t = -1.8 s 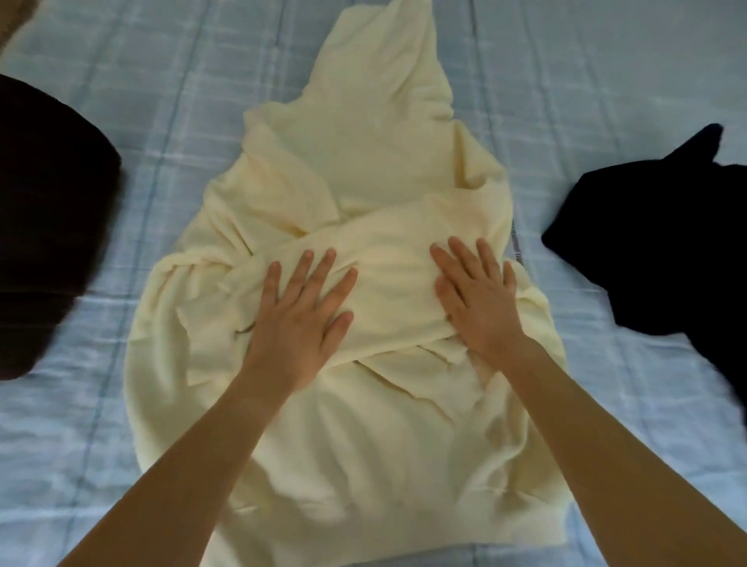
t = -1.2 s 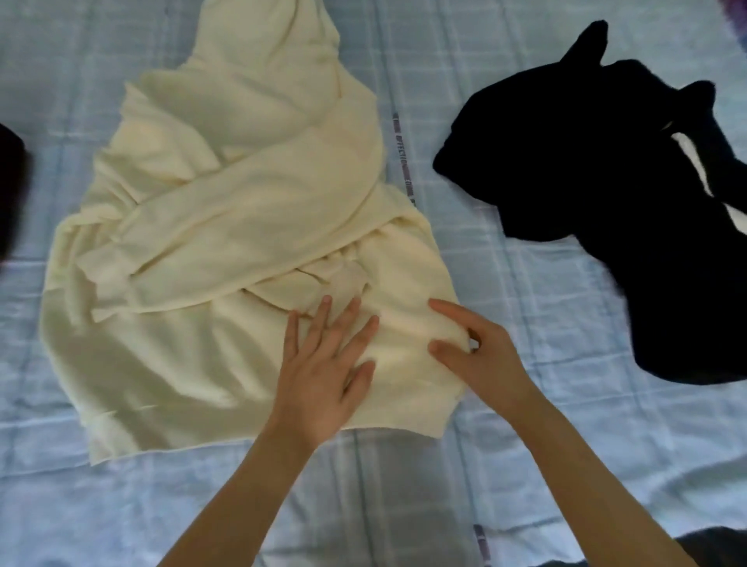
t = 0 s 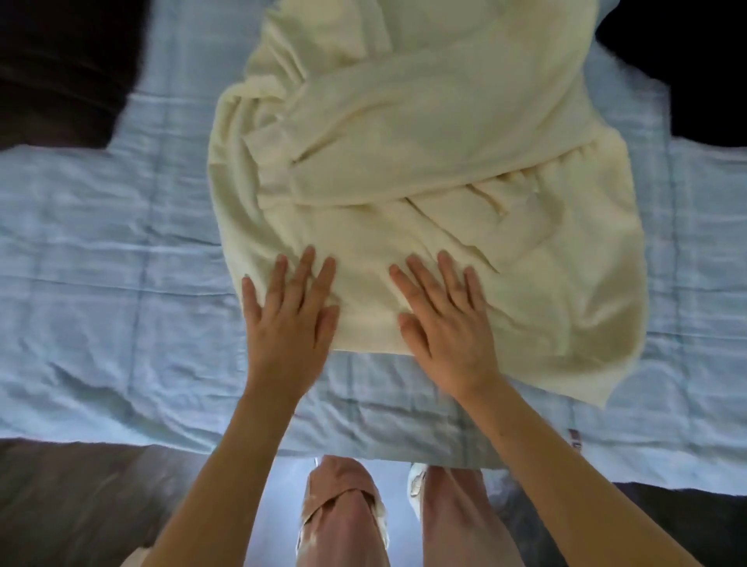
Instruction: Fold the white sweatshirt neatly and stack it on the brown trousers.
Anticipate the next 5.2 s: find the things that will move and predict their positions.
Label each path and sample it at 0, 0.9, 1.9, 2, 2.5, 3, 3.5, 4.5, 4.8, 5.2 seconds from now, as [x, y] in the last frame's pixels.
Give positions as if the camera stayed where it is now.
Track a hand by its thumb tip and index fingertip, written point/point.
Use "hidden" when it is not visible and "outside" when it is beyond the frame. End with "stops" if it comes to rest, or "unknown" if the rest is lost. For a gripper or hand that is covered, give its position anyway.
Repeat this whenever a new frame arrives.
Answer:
cream white hooded sweatshirt: [426, 152] [426, 152] [426, 152] [426, 152] [394, 100] [408, 91] [382, 68] [383, 82] [385, 72] [402, 62]
left hand: [331, 303]/[324, 260] [231, 339]/[218, 298] [293, 98]/[298, 63] [306, 82]/[310, 56] [242, 54]/[241, 44] outside outside outside outside outside
right hand: [406, 308]/[401, 266] [313, 345]/[319, 314] [383, 80]/[381, 27] [368, 75]/[364, 36] outside outside outside [591, 30]/[574, 9] [547, 59]/[551, 43] [600, 49]/[599, 34]

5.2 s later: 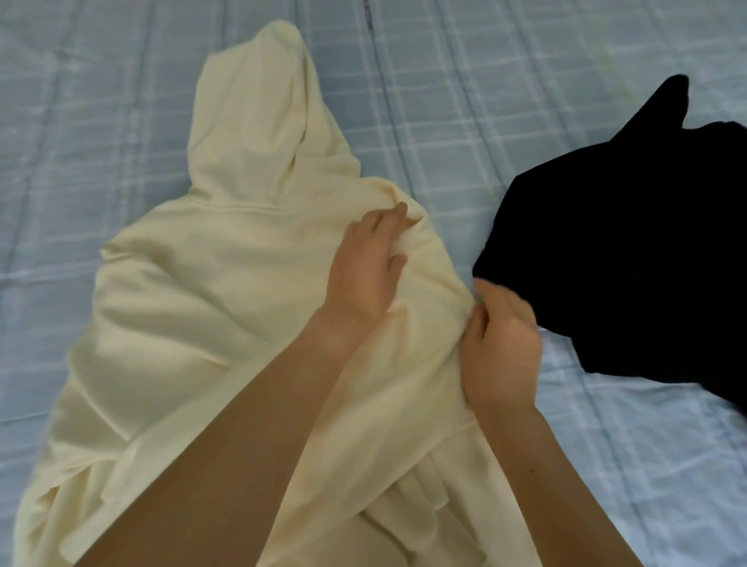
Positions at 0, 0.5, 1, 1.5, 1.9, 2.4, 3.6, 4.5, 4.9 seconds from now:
cream white hooded sweatshirt: [268, 368] [299, 340] [288, 299] [277, 426] [282, 509] outside [295, 553] [265, 477] [287, 449]
left hand: [397, 260]/[400, 210] [242, 166]/[242, 137] [224, 138]/[206, 95] [167, 336]/[149, 250] [209, 358]/[187, 288] [147, 436]/[134, 388] [271, 547]/[263, 472] [128, 303]/[71, 245] [161, 283]/[134, 240]
right hand: [480, 307]/[475, 287] [375, 175]/[374, 149] [304, 128]/[291, 66] [367, 301]/[338, 215] [381, 290]/[375, 249] [351, 428]/[323, 379] [318, 527]/[318, 445] [385, 267]/[378, 195] [382, 262]/[383, 221]

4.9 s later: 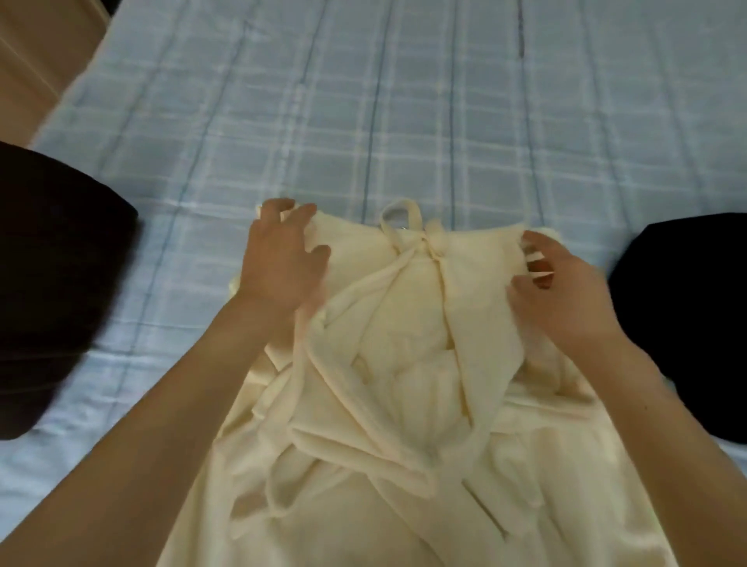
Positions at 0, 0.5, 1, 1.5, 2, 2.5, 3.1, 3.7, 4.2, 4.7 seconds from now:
cream white hooded sweatshirt: [414, 415] [409, 408] [405, 392] [429, 487] outside outside outside outside outside outside
left hand: [323, 243]/[308, 200] [396, 336]/[369, 302] [363, 251]/[375, 229] [333, 328]/[361, 289] outside/[321, 524] outside outside outside/[300, 500] outside outside
right hand: [518, 273]/[525, 235] [466, 344]/[450, 315] [476, 261]/[445, 227] [568, 358]/[539, 316] outside/[530, 563] outside outside outside/[507, 548] outside outside

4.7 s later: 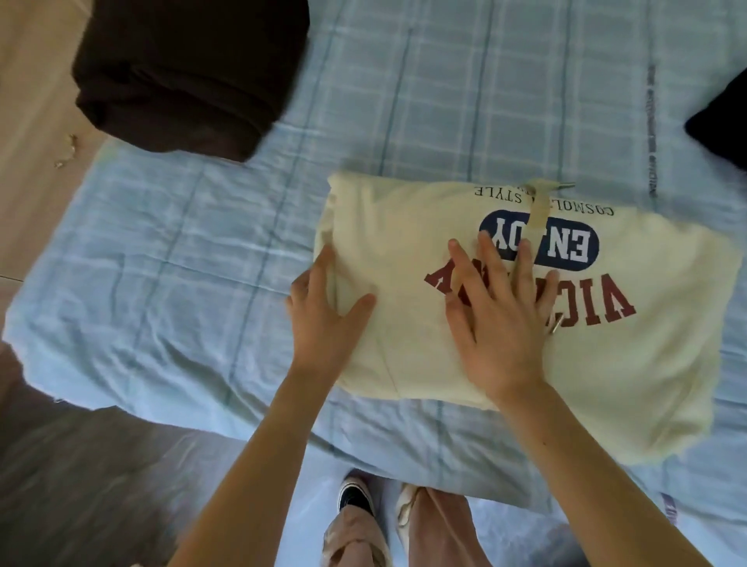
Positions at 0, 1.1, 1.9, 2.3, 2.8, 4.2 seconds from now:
cream white hooded sweatshirt: [519, 310] [687, 291] [653, 321] [641, 320] [655, 333] [683, 330]
left hand: [375, 292]/[329, 243] [657, 313]/[714, 152] [713, 372]/outside [719, 375]/outside [687, 266]/[672, 216] [658, 327]/[598, 241]
right hand: [454, 292]/[461, 243] [645, 301]/[700, 190] outside outside outside outside

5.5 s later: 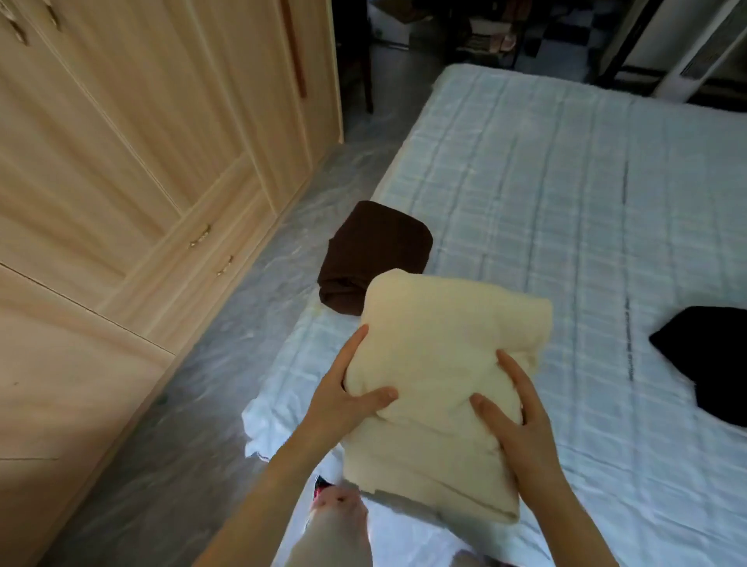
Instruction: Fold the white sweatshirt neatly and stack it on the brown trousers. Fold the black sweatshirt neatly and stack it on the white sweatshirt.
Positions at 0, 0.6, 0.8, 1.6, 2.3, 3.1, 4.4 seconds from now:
cream white hooded sweatshirt: [438, 392] [339, 362] [341, 363] [351, 352] stops
left hand: [402, 387]/[367, 322] [308, 363]/[298, 321] [307, 367]/[299, 326] [339, 337]/[342, 315] [307, 341]/[324, 304] outside outside
right hand: [474, 396]/[500, 352] [347, 371]/[368, 342] [350, 375]/[369, 346] [352, 335]/[361, 316] [373, 361]/[396, 327] outside outside

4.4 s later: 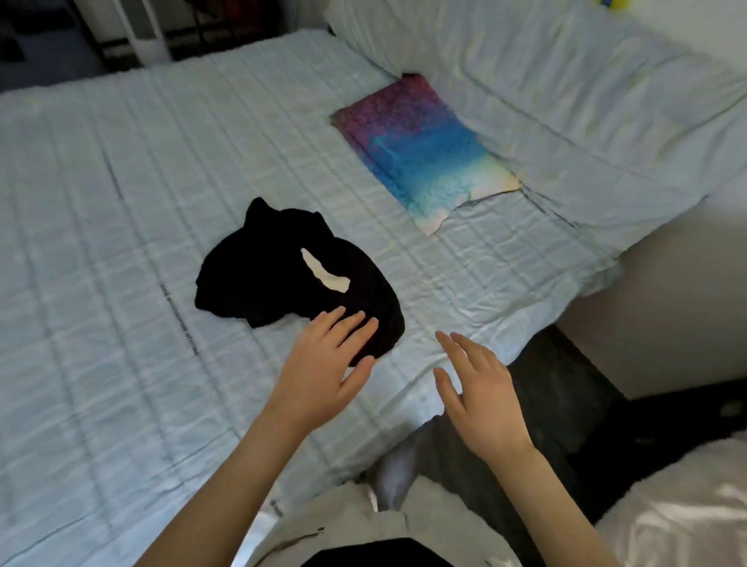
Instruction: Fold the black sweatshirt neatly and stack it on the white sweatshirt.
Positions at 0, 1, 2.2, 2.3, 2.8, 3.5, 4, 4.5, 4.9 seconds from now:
black sweatshirt with white print: [298, 275] [301, 284] [331, 296] [331, 295] [322, 288] [180, 306] [219, 333] [219, 333] [215, 344]
left hand: [369, 355]/[370, 323] [323, 277]/[290, 274] [290, 302]/[251, 301] [287, 300]/[252, 293] [238, 286]/[200, 253] outside [190, 377]/[185, 365] [201, 382]/[189, 367] [247, 406]/[217, 405]
right hand: [439, 366]/[439, 335] [346, 270]/[344, 247] [308, 265]/[290, 248] [316, 256]/[297, 250] [310, 232]/[289, 217] [95, 201]/[84, 174] [228, 357]/[223, 341] [243, 365]/[229, 345] [296, 351]/[285, 329]

